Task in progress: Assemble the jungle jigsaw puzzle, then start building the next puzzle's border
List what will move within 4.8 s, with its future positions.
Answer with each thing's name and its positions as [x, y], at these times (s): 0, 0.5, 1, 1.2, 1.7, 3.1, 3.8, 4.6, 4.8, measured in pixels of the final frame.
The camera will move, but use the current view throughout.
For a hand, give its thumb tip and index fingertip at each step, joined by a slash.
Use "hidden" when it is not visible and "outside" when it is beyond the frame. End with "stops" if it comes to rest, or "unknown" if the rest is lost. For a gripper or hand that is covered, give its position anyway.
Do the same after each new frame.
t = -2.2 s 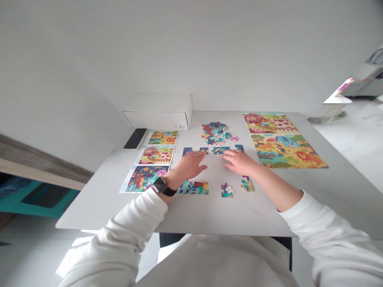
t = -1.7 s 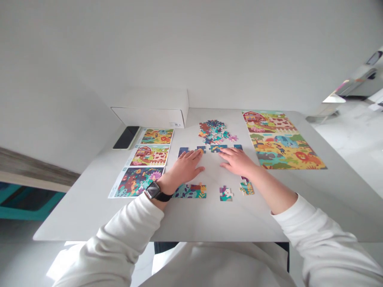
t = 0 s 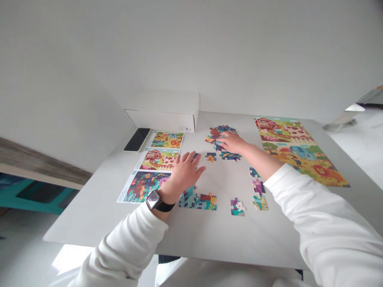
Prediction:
teal and purple edge puzzle piece: hidden hidden hidden hidden hidden hidden hidden [228, 144] [235, 159]
orange patterned puzzle piece: [209, 140] [209, 140] [209, 140] [209, 140] [209, 140] [198, 141] [203, 141] stops
left hand: [203, 167]/[201, 156] [203, 168]/[201, 156] [203, 167]/[201, 156] [203, 168]/[201, 156] [203, 168]/[201, 156] [203, 168]/[201, 156] [204, 169]/[202, 156] [206, 165]/[205, 156] [211, 165]/[211, 162]
right hand: [221, 144]/[216, 141] [228, 140]/[225, 136] [234, 137]/[231, 132] [237, 136]/[235, 133] [221, 136]/[225, 133] [206, 144]/[205, 140] [202, 147]/[203, 141] [227, 141]/[229, 141] [235, 157]/[238, 154]

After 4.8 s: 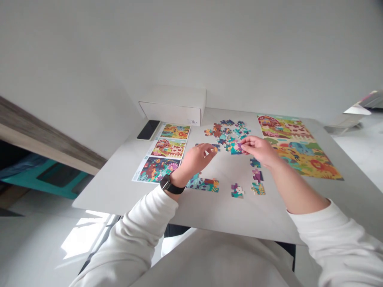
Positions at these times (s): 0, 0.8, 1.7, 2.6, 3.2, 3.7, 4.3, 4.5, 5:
teal and purple edge puzzle piece: [237, 148] [228, 163] [232, 163] [231, 164] [231, 172] [227, 182] [228, 187] stops
left hand: [215, 152]/[215, 151] [222, 161]/[216, 167] [224, 162]/[220, 167] [223, 163]/[219, 167] [231, 182]/[233, 170] [223, 188]/[230, 181] [222, 192]/[229, 189] [223, 191]/[230, 190] [218, 189]/[226, 178]
right hand: [237, 146]/[239, 144] [235, 165]/[234, 159] [233, 167]/[233, 159] [238, 163]/[232, 159] [238, 172]/[234, 168] [239, 194]/[238, 185] stops

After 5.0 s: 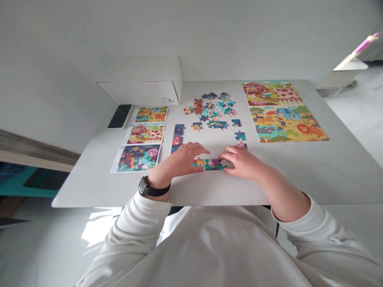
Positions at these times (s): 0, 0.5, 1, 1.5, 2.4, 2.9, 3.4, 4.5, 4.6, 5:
left hand: [202, 168]/[209, 156] [194, 171]/[200, 159] [195, 170]/[202, 160] [195, 169]/[203, 163] [174, 173]/[176, 164] [175, 170]/[178, 167] [175, 171]/[179, 167] [174, 118]/[174, 121] [168, 116]/[171, 120] [185, 126]/[183, 130]
right hand: [224, 168]/[219, 161] [218, 169]/[212, 165] [217, 168]/[210, 163] [216, 169]/[210, 167] [217, 168]/[208, 167] [250, 152]/[244, 149] [248, 165]/[244, 165] [247, 137]/[244, 139] [244, 134]/[241, 136] [232, 117]/[230, 117]

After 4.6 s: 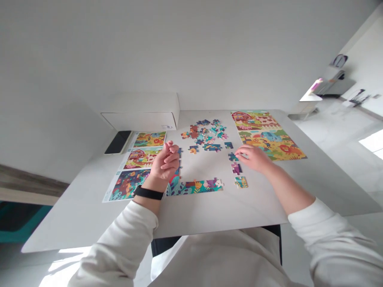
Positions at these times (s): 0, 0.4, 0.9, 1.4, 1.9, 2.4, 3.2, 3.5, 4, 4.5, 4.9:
left hand: [170, 144]/[172, 147] [185, 151]/[182, 155] [182, 154]/[182, 158] [183, 156]/[184, 161] [182, 154]/[182, 161] [183, 153]/[182, 162] [181, 152]/[181, 145] [180, 153]/[177, 140] [179, 153]/[178, 142] [180, 154]/[179, 142] [180, 154]/[180, 144]
right hand: [237, 155]/[234, 157] [225, 141]/[223, 141] [219, 138]/[217, 134] [211, 139]/[211, 134] [210, 139]/[207, 136] [202, 140]/[201, 135] [202, 138]/[201, 134] [195, 142]/[194, 135] [195, 135]/[195, 130] [194, 135]/[194, 133] [192, 137]/[192, 132]

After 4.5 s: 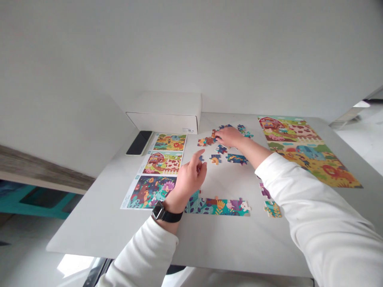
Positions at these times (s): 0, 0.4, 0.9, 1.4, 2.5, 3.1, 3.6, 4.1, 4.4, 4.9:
dark blue edge puzzle piece: hidden hidden hidden hidden [227, 136] [252, 153] [242, 170] [238, 166] stops
left hand: [203, 165]/[204, 151] [204, 164]/[204, 152] [203, 165]/[204, 154] [203, 166]/[204, 156] [203, 165]/[204, 156] [214, 160]/[212, 160] [242, 177]/[235, 179] [235, 170]/[228, 175] [232, 169]/[228, 175] [228, 171]/[229, 169]
right hand: [216, 140]/[216, 138] [214, 142]/[214, 137] [220, 124]/[217, 127] [234, 125]/[232, 123] [227, 139]/[224, 135] [252, 151]/[250, 148] [244, 168]/[243, 164] [247, 166]/[242, 160] [246, 172]/[241, 162] [244, 171]/[239, 166]

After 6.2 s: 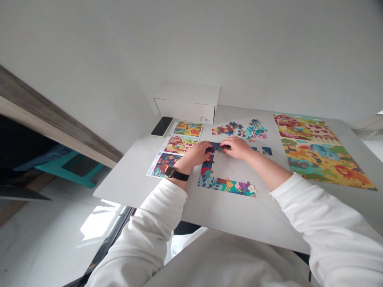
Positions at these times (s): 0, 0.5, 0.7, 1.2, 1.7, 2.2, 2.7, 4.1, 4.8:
left hand: [210, 153]/[214, 148] [209, 153]/[217, 147] [212, 153]/[217, 148] [214, 156]/[218, 149] [214, 156]/[217, 149] [214, 156]/[218, 149] [214, 157]/[215, 143] [208, 151]/[209, 142] [209, 140]/[206, 151]
right hand: [223, 150]/[219, 148] [223, 150]/[218, 149] [226, 150]/[221, 144] [228, 151]/[223, 145] [232, 152]/[227, 144] [231, 150]/[226, 147] [231, 151]/[225, 149] [251, 146]/[244, 140] [285, 157]/[279, 166]

